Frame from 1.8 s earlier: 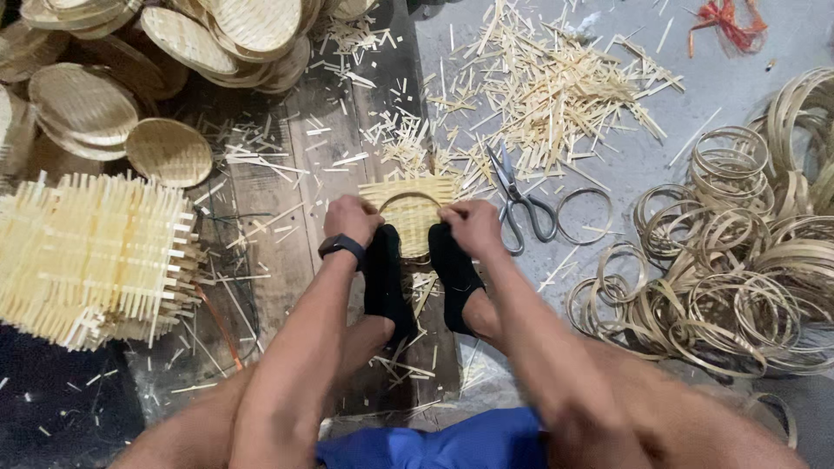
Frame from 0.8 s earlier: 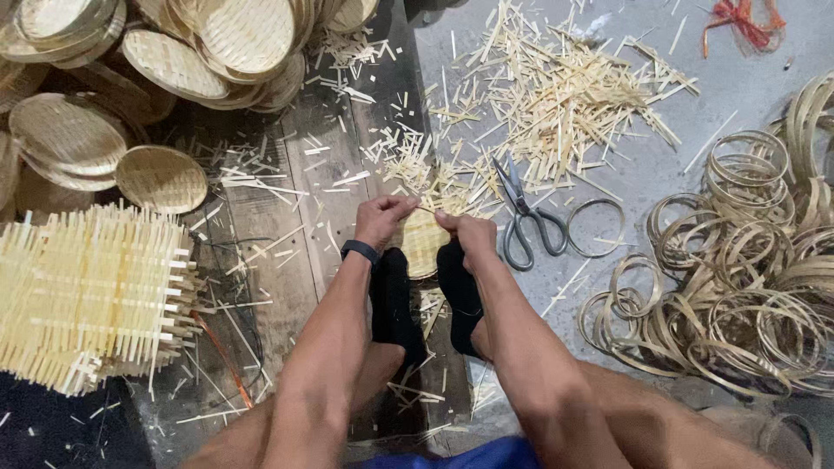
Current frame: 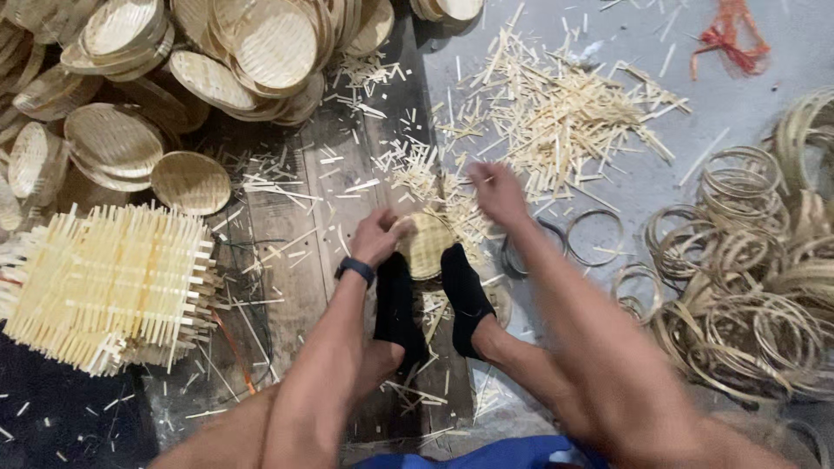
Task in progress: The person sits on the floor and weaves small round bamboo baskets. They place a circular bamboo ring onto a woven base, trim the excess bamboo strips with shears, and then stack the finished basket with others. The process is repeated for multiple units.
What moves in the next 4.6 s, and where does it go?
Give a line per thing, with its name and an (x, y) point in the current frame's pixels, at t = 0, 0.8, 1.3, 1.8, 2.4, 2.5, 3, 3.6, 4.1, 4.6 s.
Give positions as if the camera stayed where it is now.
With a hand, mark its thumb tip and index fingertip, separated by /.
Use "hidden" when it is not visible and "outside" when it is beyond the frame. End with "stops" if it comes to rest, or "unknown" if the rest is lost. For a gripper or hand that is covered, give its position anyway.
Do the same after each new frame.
metal shears: (519, 248) (524, 234) (509, 245) (485, 260) (489, 242) (486, 239) (478, 231) (483, 233) (482, 229) (476, 227)
left hand: (408, 224)/(394, 215) (422, 255)/(415, 228) (415, 255)/(408, 224) (403, 260)/(415, 228) (428, 253)/(414, 224) (430, 254)/(419, 224) (416, 256)/(433, 230) (412, 260)/(421, 230) (427, 258)/(425, 227) (415, 256)/(423, 225)
right hand: (471, 171)/(476, 171) (523, 269)/(534, 255) (487, 268)/(492, 277) (468, 278)/(483, 298) (499, 258)/(507, 246) (491, 259)/(507, 245) (490, 249)/(504, 236) (502, 245)/(512, 235) (490, 247)/(510, 231) (486, 244)/(502, 228)

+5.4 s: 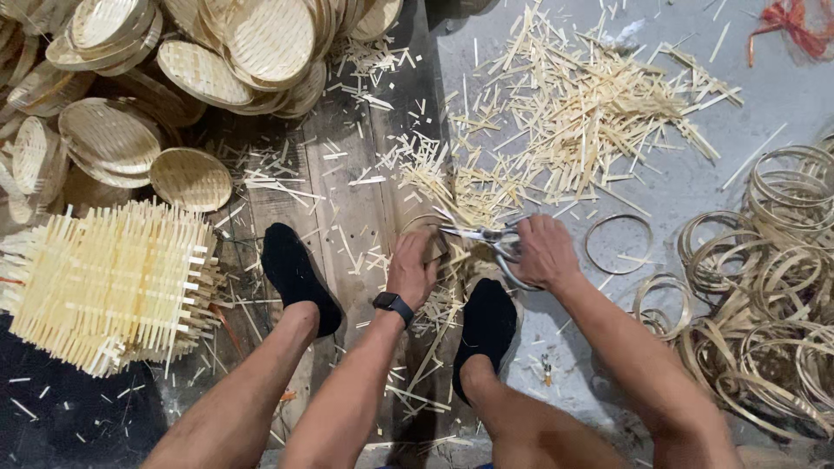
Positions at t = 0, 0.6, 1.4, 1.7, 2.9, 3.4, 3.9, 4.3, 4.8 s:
metal shears: (494, 238) (497, 239) (554, 219) stops
woven bamboo basket base: (430, 245) (436, 250) (437, 256) (435, 255) (440, 256) (446, 254) (436, 257) (387, 178) hidden
bamboo ring: (430, 245) (436, 250) (437, 256) (435, 255) (440, 256) (446, 254) (436, 257) (387, 178) hidden
round wooden mold with block handle: (433, 248) (439, 255) (440, 256) (438, 256) (448, 271) (449, 265) (464, 272) (472, 277) (452, 275)
left hand: (432, 262)/(430, 225) (426, 261)/(450, 239) (418, 242)/(414, 237) (415, 242)/(406, 238) (430, 240)/(435, 231) (427, 237)/(432, 235) (427, 222)/(422, 248) (342, 130)/(366, 155) (430, 247)/(434, 263)
right hand: (505, 254)/(527, 236) (510, 253)/(529, 237) (465, 241)/(465, 245) (465, 240)/(468, 244) (445, 279)/(465, 267) (449, 272)/(460, 261) (469, 275)/(470, 273) (497, 277)/(482, 273) (482, 271)/(460, 261)

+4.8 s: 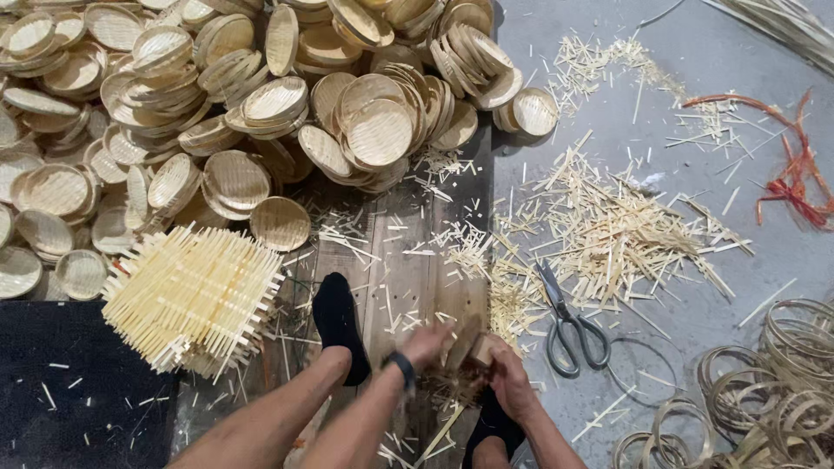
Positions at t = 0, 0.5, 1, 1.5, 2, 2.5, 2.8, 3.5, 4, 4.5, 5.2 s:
round wooden mold with block handle: (469, 347) (448, 332) (444, 327) hidden hidden hidden hidden hidden hidden hidden hidden
woven bamboo basket base: (193, 294) (193, 294) (252, 235) (447, 315) (446, 316) (465, 322) stops
bamboo ring: (642, 373) (642, 373) (642, 373) (642, 373) (642, 373) (655, 354) (660, 364) (605, 420) (535, 445) (487, 336) (482, 360)
left hand: (448, 320)/(448, 337) (304, 274)/(275, 260) (269, 269)/(270, 259) (444, 354)/(430, 316) (413, 326)/(406, 317) (400, 302)/(372, 284) (411, 299)/(387, 278) (519, 320)/(521, 332) (471, 289)/(512, 343) (439, 266)/(453, 279) (455, 283)/(473, 301)
right hand: (497, 346)/(477, 336) (467, 336)/(463, 336) (490, 328)/(479, 334) (471, 327)/(472, 323) (468, 325)/(473, 324) (640, 348)/(650, 349) (627, 328)/(631, 331) (548, 348)/(552, 327) (511, 365)/(513, 353) (559, 284)/(530, 295) (531, 291)/(539, 326)

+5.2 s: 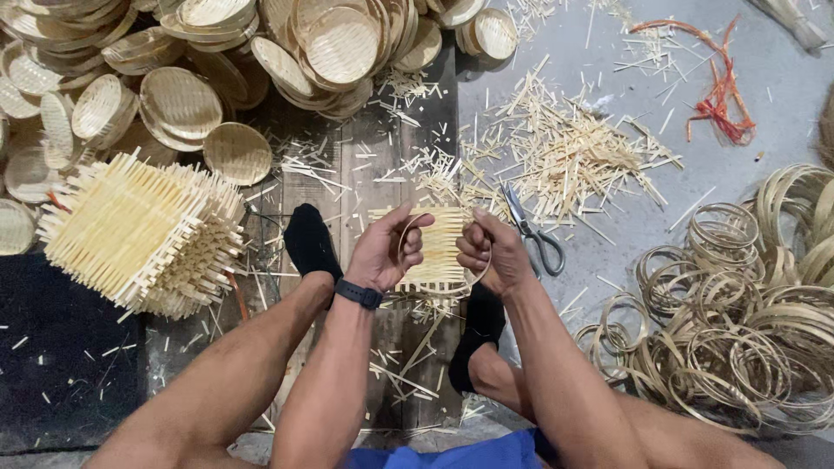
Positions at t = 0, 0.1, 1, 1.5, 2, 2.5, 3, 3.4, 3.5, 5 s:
woven bamboo basket base: (430, 250) (430, 250) (430, 250) (430, 250) (430, 250) (430, 250) (430, 250) (430, 250) (430, 250) (411, 245)
bamboo ring: (444, 254) (444, 255) (421, 250) (413, 238) (408, 251) (406, 258) (408, 256) (407, 253) (407, 252) (410, 246)
left hand: (405, 208)/(424, 225) (406, 210)/(421, 225) (381, 214)/(384, 230) (378, 234)/(373, 229) (375, 255)/(369, 248) (376, 262)/(371, 257) (380, 253)/(373, 251) (380, 255)/(372, 251) (381, 254)/(374, 250) (406, 237)/(405, 220)
right hand: (479, 208)/(488, 240) (479, 214)/(485, 241) (454, 243)/(450, 240) (446, 242)/(447, 240) (437, 248)/(441, 242) (436, 247)/(440, 239) (438, 253)/(442, 249) (437, 254)/(440, 246) (438, 253)/(441, 246) (469, 212)/(473, 224)

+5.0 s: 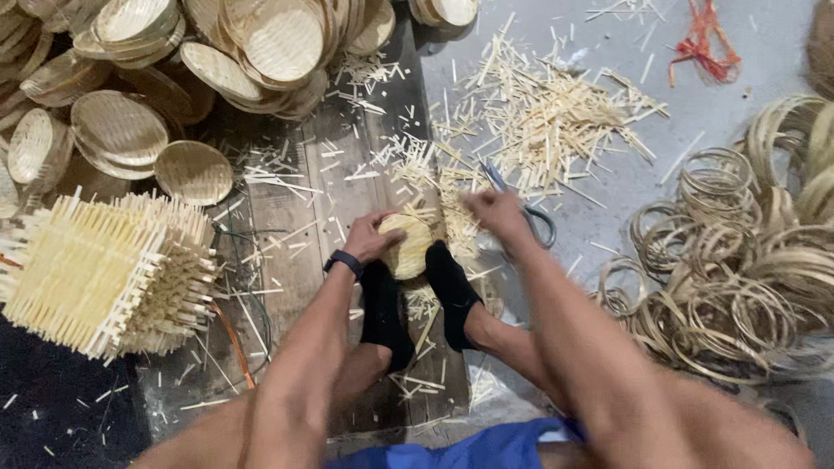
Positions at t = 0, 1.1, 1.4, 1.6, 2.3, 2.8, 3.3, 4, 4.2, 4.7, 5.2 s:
metal shears: (519, 206) (501, 247) (475, 238) (468, 233) (483, 231) (471, 234) (476, 229) (474, 242) (469, 236) (464, 235) (457, 233)
woven bamboo basket base: (407, 245) (419, 216) (415, 222) (413, 224) (415, 225) (416, 225) (421, 226) (421, 228) (422, 226) (421, 231) (420, 233)
left hand: (403, 232)/(400, 214) (410, 246)/(423, 214) (426, 250)/(407, 225) (419, 250)/(409, 224) (410, 254)/(415, 223) (421, 250)/(400, 222) (410, 254)/(415, 221) (411, 254)/(422, 224) (428, 254)/(409, 228) (419, 261)/(419, 229) (422, 259)/(429, 234)
right hand: (463, 197)/(470, 209) (494, 270)/(506, 267) (475, 253)/(491, 235) (471, 252)/(498, 233) (494, 242)/(510, 231) (488, 239)/(499, 229) (482, 246)/(503, 225) (479, 254)/(498, 236) (483, 246)/(495, 228) (477, 248)/(496, 234) (472, 247)/(486, 230)

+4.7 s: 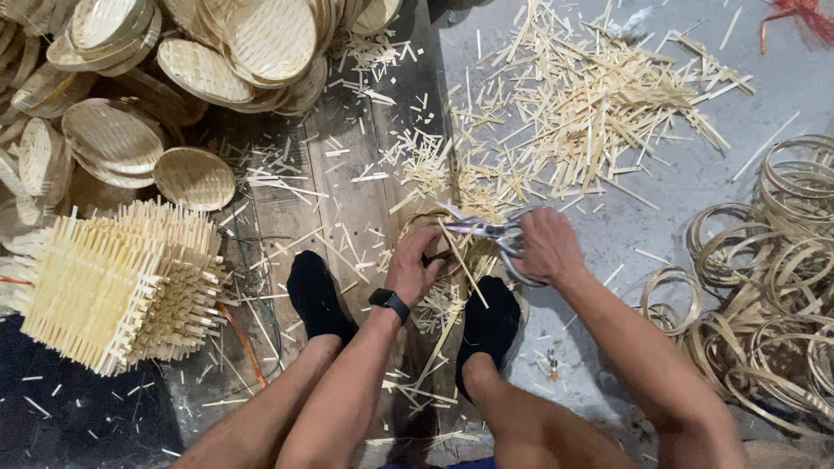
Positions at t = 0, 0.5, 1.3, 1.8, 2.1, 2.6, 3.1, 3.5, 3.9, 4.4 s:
metal shears: (494, 232) (486, 230) (502, 235) (538, 218) stops
round wooden mold with block handle: (434, 249) (433, 248) (436, 251) (433, 257) (448, 266) (445, 258) (438, 260) (444, 274) (451, 267) (463, 268)
woven bamboo basket base: (431, 244) (431, 245) (432, 249) (433, 254) (448, 261) (447, 259) (437, 260) (430, 262) (414, 262) outside
bamboo ring: (431, 244) (430, 245) (432, 249) (433, 254) (446, 262) (445, 259) (437, 259) (433, 259) (418, 258) hidden
left hand: (438, 264)/(438, 230) (441, 261)/(449, 235) (421, 270)/(446, 242) (421, 236)/(403, 227) (425, 243)/(421, 240) (412, 251)/(416, 254) (417, 282)/(423, 278) (435, 250)/(429, 237) (398, 231)/(403, 231) (259, 81)/(290, 98)
right hand: (508, 248)/(532, 232) (501, 247)/(521, 228) (527, 244)/(536, 236) (539, 238)/(552, 216) (465, 240)/(467, 238) (473, 262)/(473, 264) (469, 260)/(472, 261) (445, 271)/(452, 265) (473, 267)/(473, 269) (485, 266)/(475, 269)

